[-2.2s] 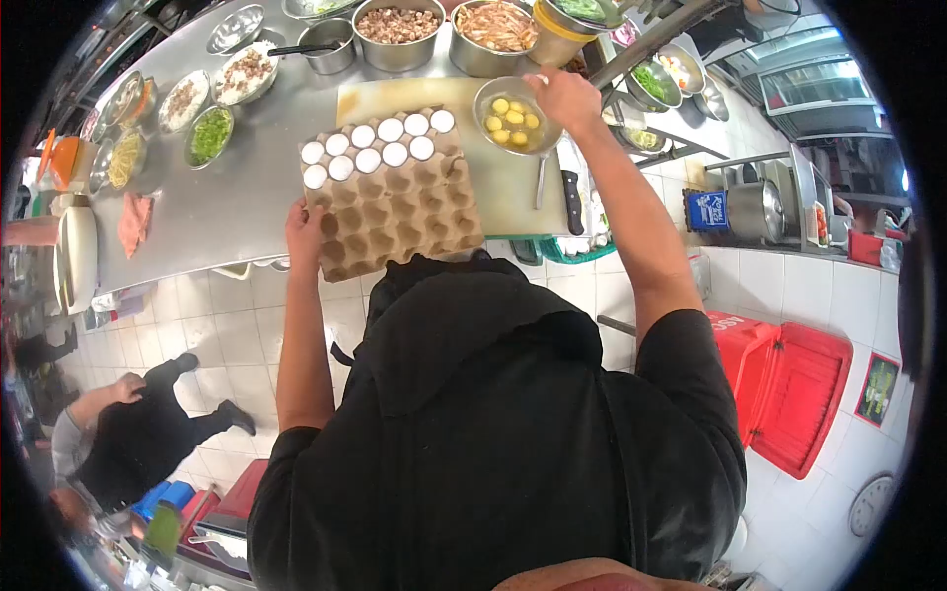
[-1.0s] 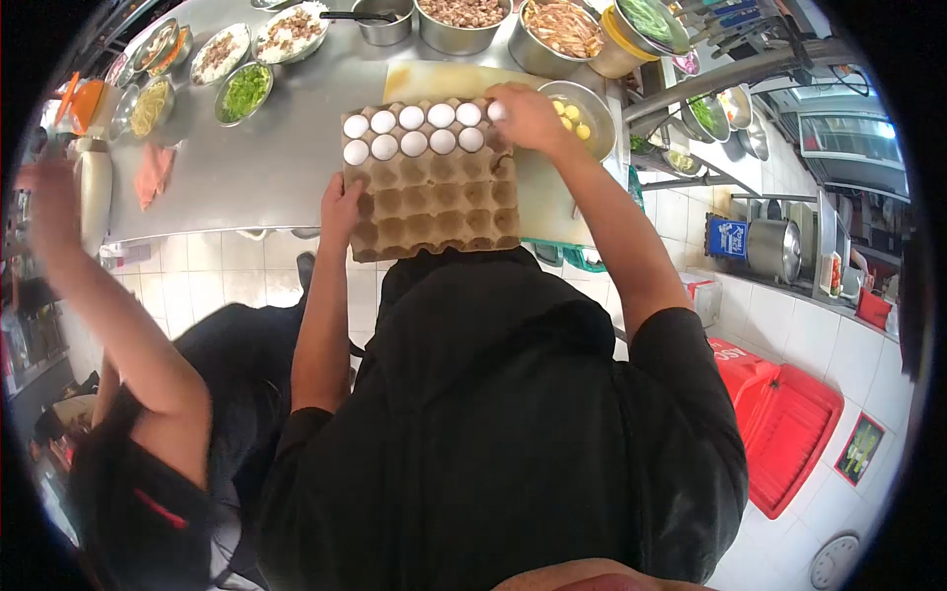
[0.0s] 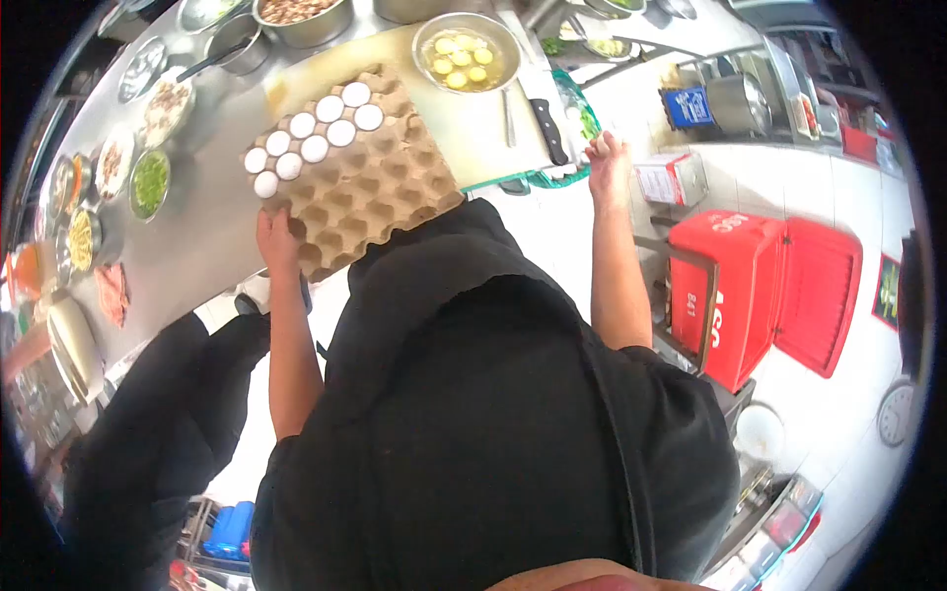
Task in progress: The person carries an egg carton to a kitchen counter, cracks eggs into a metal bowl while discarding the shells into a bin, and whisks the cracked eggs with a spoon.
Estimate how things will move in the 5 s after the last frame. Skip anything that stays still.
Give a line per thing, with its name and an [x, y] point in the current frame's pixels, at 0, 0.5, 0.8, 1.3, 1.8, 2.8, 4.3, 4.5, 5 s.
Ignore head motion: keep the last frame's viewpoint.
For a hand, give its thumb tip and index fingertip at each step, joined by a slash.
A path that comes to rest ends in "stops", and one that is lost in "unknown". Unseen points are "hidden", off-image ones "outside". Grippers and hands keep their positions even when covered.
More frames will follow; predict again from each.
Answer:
white egg: [607, 143] [481, 29] [486, 14] [586, 52] hidden hidden hidden hidden hidden
white egg: [368, 117] [368, 117] [368, 117] [368, 117] [369, 124] [604, 158] hidden hidden hidden
white egg: [355, 95] [355, 95] [355, 95] [355, 95] [355, 95] [355, 95] [355, 95] [355, 95] [410, 51]
right hand: [610, 133]/[608, 129] [470, 32]/[490, 25] [473, 20]/[492, 13] [569, 67]/[595, 42] [376, 135]/[356, 117] [606, 152]/[605, 146] [565, 53]/[580, 28] [369, 81]/[360, 50] [405, 72]/[399, 44]

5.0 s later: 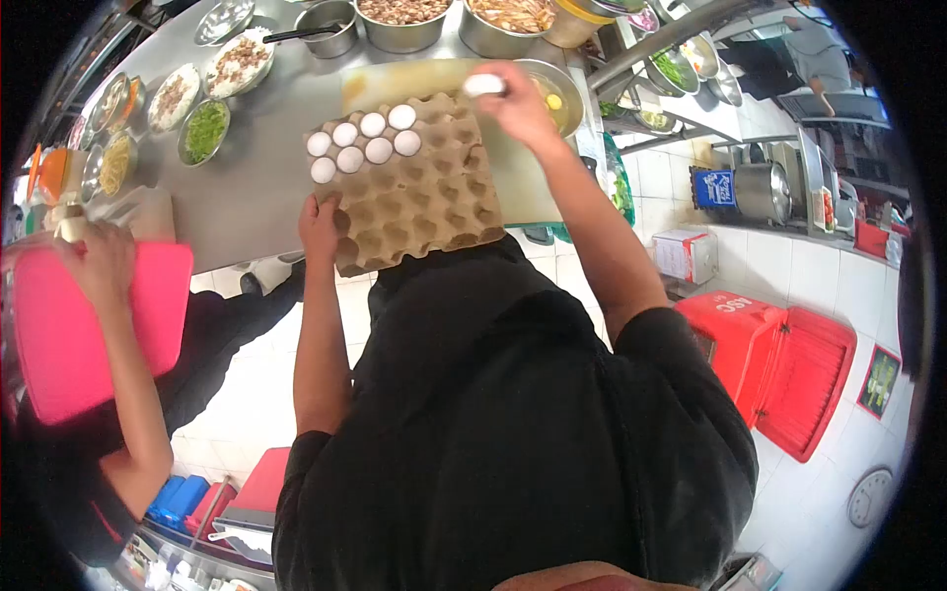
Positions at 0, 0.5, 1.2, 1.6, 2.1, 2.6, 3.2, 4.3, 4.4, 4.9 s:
cardboard egg carton: [405, 185] [404, 187] [394, 185] [397, 184] [394, 181] stops
white egg: [482, 86] [636, 246] [630, 207] [561, 84] [648, 76] hidden hidden hidden hidden hidden
metal spoon: [550, 165] [550, 165] [550, 165] [550, 165] [550, 165] [549, 159] [577, 149] [544, 128] [551, 118] [561, 106]
left hand: [334, 198]/[336, 195] [334, 198]/[336, 197] [323, 201]/[324, 203] [324, 199]/[327, 197] [321, 198]/[323, 197] stops
right hand: [476, 103]/[477, 76] [642, 239]/[642, 235] [637, 195]/[636, 191] [555, 82]/[567, 79] [638, 69]/[651, 63] [553, 155]/[561, 150] [569, 166]/[578, 158] [561, 135]/[556, 133] [569, 128]/[564, 124] [576, 124]/[573, 116]

